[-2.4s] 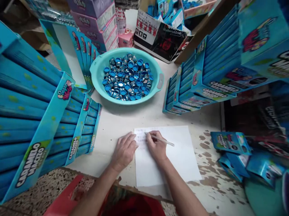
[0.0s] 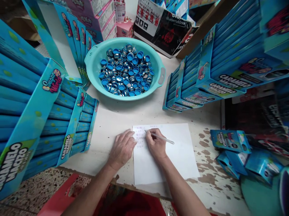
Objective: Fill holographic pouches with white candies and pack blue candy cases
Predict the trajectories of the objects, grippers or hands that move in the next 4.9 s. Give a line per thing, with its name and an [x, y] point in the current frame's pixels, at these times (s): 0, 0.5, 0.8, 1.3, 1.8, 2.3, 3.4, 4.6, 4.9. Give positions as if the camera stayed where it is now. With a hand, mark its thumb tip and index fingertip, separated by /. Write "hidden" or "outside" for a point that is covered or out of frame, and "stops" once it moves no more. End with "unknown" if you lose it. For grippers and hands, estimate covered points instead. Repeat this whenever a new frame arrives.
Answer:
white pen: [161, 138] [164, 138] [162, 138] [162, 138] [162, 138] [163, 138] [163, 139] [176, 135] [222, 192]
left hand: [135, 143]/[135, 140] [135, 143]/[135, 140] [135, 143]/[136, 140] [135, 143]/[136, 140] [135, 143]/[135, 141] [135, 143]/[136, 140] [135, 143]/[136, 140] [132, 146]/[133, 141] [144, 191]/[143, 175]
right hand: [149, 132]/[148, 134] [150, 133]/[150, 136] [149, 133]/[149, 135] [149, 133]/[150, 136] [148, 133]/[149, 137] [149, 133]/[149, 133] [149, 133]/[150, 135] [161, 131]/[161, 131] [208, 195]/[195, 179]

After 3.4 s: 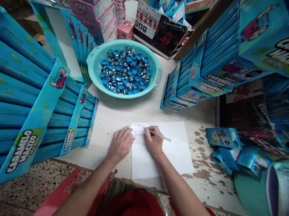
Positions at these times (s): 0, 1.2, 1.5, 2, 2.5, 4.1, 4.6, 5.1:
white pen: [159, 135] [171, 131] [208, 177] outside outside hidden hidden outside
white paper with handwritten notes: [161, 149] [161, 149] [161, 149] [161, 149] [161, 149] outside outside outside
left hand: [133, 139]/[134, 136] [130, 142]/[131, 137] [139, 179]/[139, 166] unknown
right hand: [147, 129]/[147, 131] [157, 127]/[158, 128] [194, 179]/[185, 167] unknown

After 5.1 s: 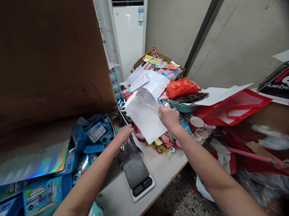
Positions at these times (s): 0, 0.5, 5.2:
white pen: [183, 143] [158, 137] hidden
loose holographic foil sheet: [128, 141] [129, 132] [134, 131]
left hand: [130, 130]/[132, 132] [138, 129]/[144, 126] unknown
right hand: [160, 110]/[160, 111] [162, 143]/[160, 142] unknown

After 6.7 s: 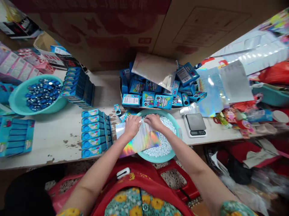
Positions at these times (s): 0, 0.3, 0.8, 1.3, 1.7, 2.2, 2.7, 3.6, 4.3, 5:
holographic sticker strip: hidden hidden hidden [150, 130] [112, 150] [87, 153] [91, 152] stops
holographic sticker strip: hidden hidden hidden hidden hidden hidden hidden hidden [147, 128] [87, 145]
left hand: [141, 122]/[142, 118] [144, 119]/[144, 121] [144, 120]/[144, 122] [147, 125]/[148, 117] [105, 154]/[108, 155] [77, 155]/[80, 153] [86, 165]/[79, 154] [138, 122]/[136, 119] [138, 125]/[138, 117] [76, 146]/[79, 145]
right hand: [144, 119]/[145, 120] [148, 119]/[147, 116] [147, 128]/[145, 124] [152, 130]/[154, 132] [116, 148]/[116, 148] [89, 152]/[92, 152] [100, 148]/[102, 141] [141, 125]/[141, 118] [151, 129]/[152, 131] [88, 143]/[91, 143]

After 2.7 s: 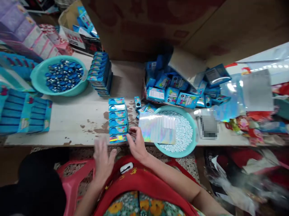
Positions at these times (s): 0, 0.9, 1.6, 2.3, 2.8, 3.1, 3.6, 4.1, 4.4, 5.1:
holographic sticker strip: hidden hidden [181, 122] [116, 131] [118, 130] stops
holographic sticker strip: hidden hidden hidden hidden hidden hidden hidden [172, 125] [128, 128] [118, 122]
left hand: [115, 149]/[108, 138] [160, 116]/[158, 113] [170, 118]/[169, 110] [108, 130]/[109, 130] [112, 140]/[104, 127] [160, 121]/[159, 113] [158, 118]/[156, 111] [174, 129]/[171, 116] [126, 129]/[127, 127] [106, 123]/[106, 122]
right hand: [131, 135]/[133, 129] [162, 120]/[163, 113] [189, 123]/[189, 125] [119, 129]/[122, 129] [132, 126]/[132, 124] [166, 117]/[167, 112] [164, 121]/[163, 118] [180, 126]/[181, 127] [135, 128]/[137, 128] [128, 119]/[130, 116]

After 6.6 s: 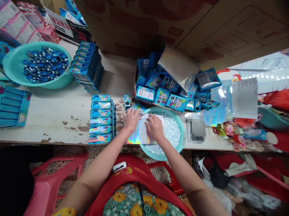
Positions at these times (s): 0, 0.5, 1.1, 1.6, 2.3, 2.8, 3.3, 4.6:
holographic sticker strip: hidden [154, 124] [92, 115] [100, 113] stops
holographic sticker strip: hidden hidden hidden hidden hidden [152, 122] [98, 107] [100, 105]
left hand: [141, 118]/[139, 114] [147, 118]/[147, 111] [84, 116]/[87, 113] [91, 120]/[92, 113] [138, 114]/[139, 115] [144, 113]/[145, 107] [92, 112]/[96, 107] [135, 114]/[136, 115]
right hand: [146, 122]/[146, 118] [158, 124]/[160, 126] [98, 113]/[100, 116] [107, 111]/[109, 108] [143, 119]/[143, 113] [158, 122]/[158, 124] [106, 109]/[108, 110] [141, 123]/[140, 117]

